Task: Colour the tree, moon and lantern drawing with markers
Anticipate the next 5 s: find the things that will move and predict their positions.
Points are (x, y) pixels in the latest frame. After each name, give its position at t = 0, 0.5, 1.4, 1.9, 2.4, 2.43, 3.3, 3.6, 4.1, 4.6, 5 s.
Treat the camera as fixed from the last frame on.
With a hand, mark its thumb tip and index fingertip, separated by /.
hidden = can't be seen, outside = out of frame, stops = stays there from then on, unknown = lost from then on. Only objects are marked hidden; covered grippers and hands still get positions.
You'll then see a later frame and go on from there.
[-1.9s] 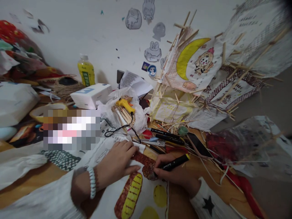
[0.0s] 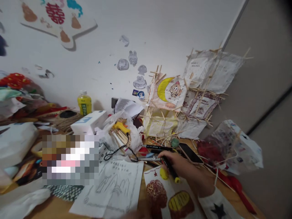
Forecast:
coloured tree and moon drawing: (171, 200) (167, 205) stops
black marker with yellow end: (170, 168) (176, 164) (166, 167) stops
right hand: (162, 165)/(159, 160) (160, 168)/(157, 168) (154, 173)/(157, 175) (154, 174)/(157, 175) (156, 173)/(157, 175) (156, 173)/(157, 175) (156, 174)/(158, 176) (155, 174)/(158, 177) (154, 175)/(157, 177) (154, 176)/(157, 177) (154, 177)/(157, 179)

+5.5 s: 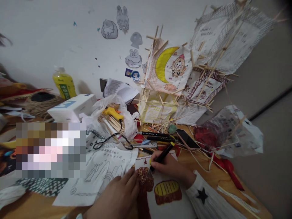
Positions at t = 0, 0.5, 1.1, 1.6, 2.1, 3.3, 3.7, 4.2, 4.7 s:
right hand: (149, 165)/(153, 166) (150, 163)/(153, 164) (150, 161)/(154, 163) (151, 161)/(154, 162) (151, 160)/(155, 162) (149, 166)/(147, 164) stops

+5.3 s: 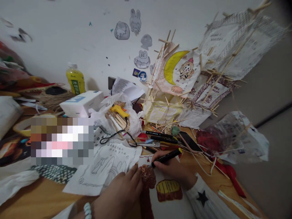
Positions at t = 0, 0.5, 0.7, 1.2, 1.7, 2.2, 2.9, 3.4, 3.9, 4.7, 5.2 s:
right hand: (153, 163)/(152, 164) (153, 164)/(151, 165) (153, 166)/(151, 165) (153, 166)/(152, 167) (154, 165)/(152, 166) (154, 167)/(151, 166) (154, 170)/(152, 170) (153, 168)/(153, 169) (154, 167)/(153, 168) (155, 161)/(154, 163) (154, 163)/(154, 165)

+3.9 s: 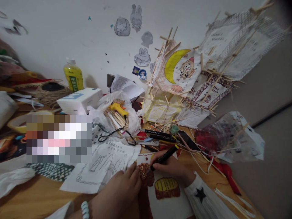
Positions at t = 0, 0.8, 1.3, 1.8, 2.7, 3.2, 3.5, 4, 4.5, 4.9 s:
black marker with yellow end: (164, 157) (167, 154) (166, 155) (164, 159) (164, 159) (163, 161) (163, 162) (162, 162) stops
right hand: (152, 165)/(152, 166) (153, 159)/(152, 161) (153, 161)/(152, 163) (150, 165)/(148, 162) (150, 165)/(147, 162) (149, 169)/(146, 165) (149, 171)/(145, 168) (151, 174)/(145, 169) (150, 175)/(144, 169) (149, 177)/(143, 170)

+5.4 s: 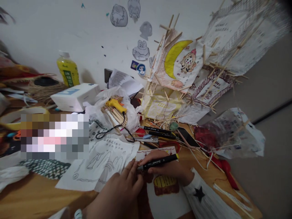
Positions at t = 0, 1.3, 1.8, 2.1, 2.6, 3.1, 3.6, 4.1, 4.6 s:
black marker with yellow end: (160, 161) (161, 159) (162, 158) (162, 157) (163, 157) stops
right hand: (147, 172)/(142, 166) (149, 169)/(144, 166) (150, 171)/(145, 169) (150, 170)/(146, 168) (151, 169)/(147, 168) (151, 168)/(147, 168) stops

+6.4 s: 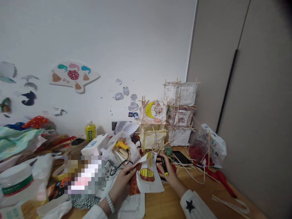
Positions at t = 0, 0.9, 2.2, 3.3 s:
coloured tree and moon drawing: (146, 174) (147, 170) (148, 167) (144, 171)
right hand: (158, 164)/(159, 156) (162, 161)/(162, 154) (165, 158)/(165, 153) unknown

